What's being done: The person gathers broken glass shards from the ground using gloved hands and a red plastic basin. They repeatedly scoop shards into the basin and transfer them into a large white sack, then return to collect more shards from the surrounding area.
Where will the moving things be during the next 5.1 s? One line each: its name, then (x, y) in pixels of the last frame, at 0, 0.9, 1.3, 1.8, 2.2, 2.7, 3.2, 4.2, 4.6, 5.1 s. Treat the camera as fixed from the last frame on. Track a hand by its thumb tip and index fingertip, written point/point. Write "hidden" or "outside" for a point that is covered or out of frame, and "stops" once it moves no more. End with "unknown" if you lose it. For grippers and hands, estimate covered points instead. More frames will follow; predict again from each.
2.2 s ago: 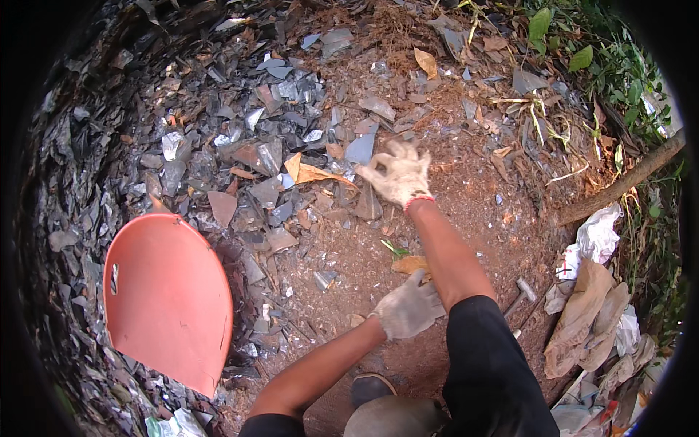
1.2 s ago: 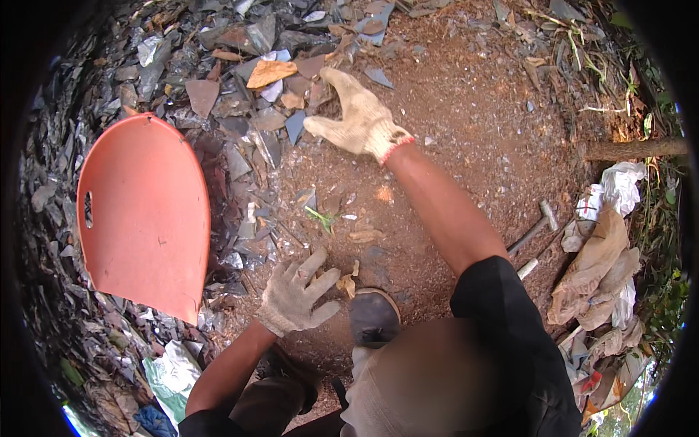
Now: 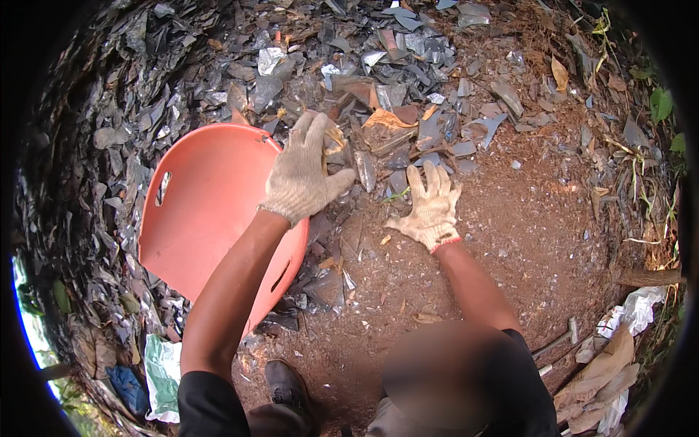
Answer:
red plastic basin: (216, 219) (216, 219) (216, 219) (216, 219) (216, 219) (216, 219) (326, 238) (383, 339) (366, 334) (443, 298)
brown dry leaf: hidden (331, 257) (331, 257) (355, 277) (342, 221) (376, 271) (620, 166) stops
left hand: (344, 178)/(312, 117) (300, 401)/(300, 364) (351, 300)/(360, 287) (344, 282)/(343, 261) (343, 234)/(330, 218) (327, 275)/(307, 259) (353, 322)/(358, 303) (315, 284)/(307, 282) (293, 258)/(288, 264) (348, 260)/(340, 266)
right hand: (391, 223)/(414, 167) (356, 241)/(343, 222) (348, 232)/(340, 218) (347, 170)/(357, 141) (365, 216)/(370, 188) (383, 273)/(380, 259) (538, 231)/(512, 210) (484, 292)/(470, 247) (479, 289)/(461, 259) (537, 225)/(539, 241)

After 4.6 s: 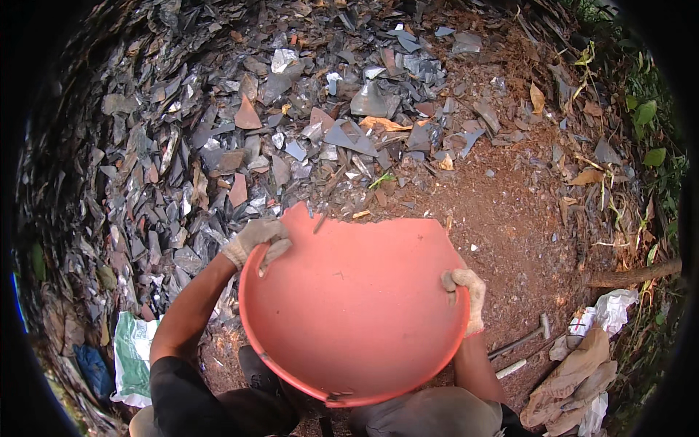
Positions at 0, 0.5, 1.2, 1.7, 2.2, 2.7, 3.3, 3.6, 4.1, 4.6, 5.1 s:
red plastic basin: (352, 306) (422, 277) (389, 254) (375, 267) (377, 271) (356, 256) stops
metal hand rake with white handle: (525, 359) (525, 359) (525, 359) (525, 359) (525, 359) (579, 285) (535, 262) (495, 243) (411, 207) (355, 67) (335, 99)
bunch of grey glass shards: (360, 131) (360, 131) (360, 131) (360, 131) (360, 131) (360, 131) (360, 131) (361, 141) (351, 187) (367, 236) (355, 246)
left hand: (284, 238)/(278, 245) (335, 245)/(327, 251) (307, 219)/(299, 222) (303, 223)/(300, 201) (285, 233)/(291, 207) (225, 192)/(227, 154) (323, 176)/(293, 134) (353, 172)/(310, 131) (340, 212)/(322, 163) (369, 261)/(375, 207) (313, 142)/(277, 113)
right hand: (457, 272)/(439, 248) (510, 219)/(511, 232) (465, 205)/(449, 186) (452, 221)/(447, 217) (502, 376)/(514, 383) (561, 291)/(563, 295) (414, 130)/(418, 135) (411, 151)/(417, 151) (428, 253)/(440, 242) (355, 101)/(363, 94) (350, 141)/(353, 133)

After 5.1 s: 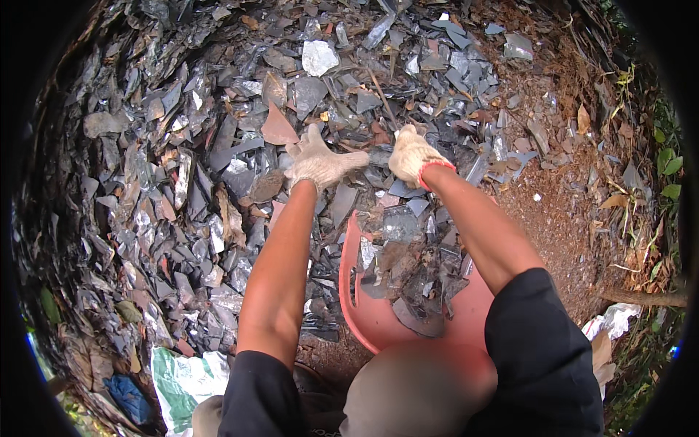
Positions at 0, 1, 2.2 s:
metal hand rake with white handle: (388, 107) (462, 291) hidden
bunch of grey glass shards: (413, 273) (428, 264) (433, 288)
left hand: (368, 164)/(316, 122) (404, 291)/(396, 217) (434, 316)/(429, 257)
right hand: (405, 159)/(406, 147) (472, 337)/(484, 329) (445, 149)/(446, 141)

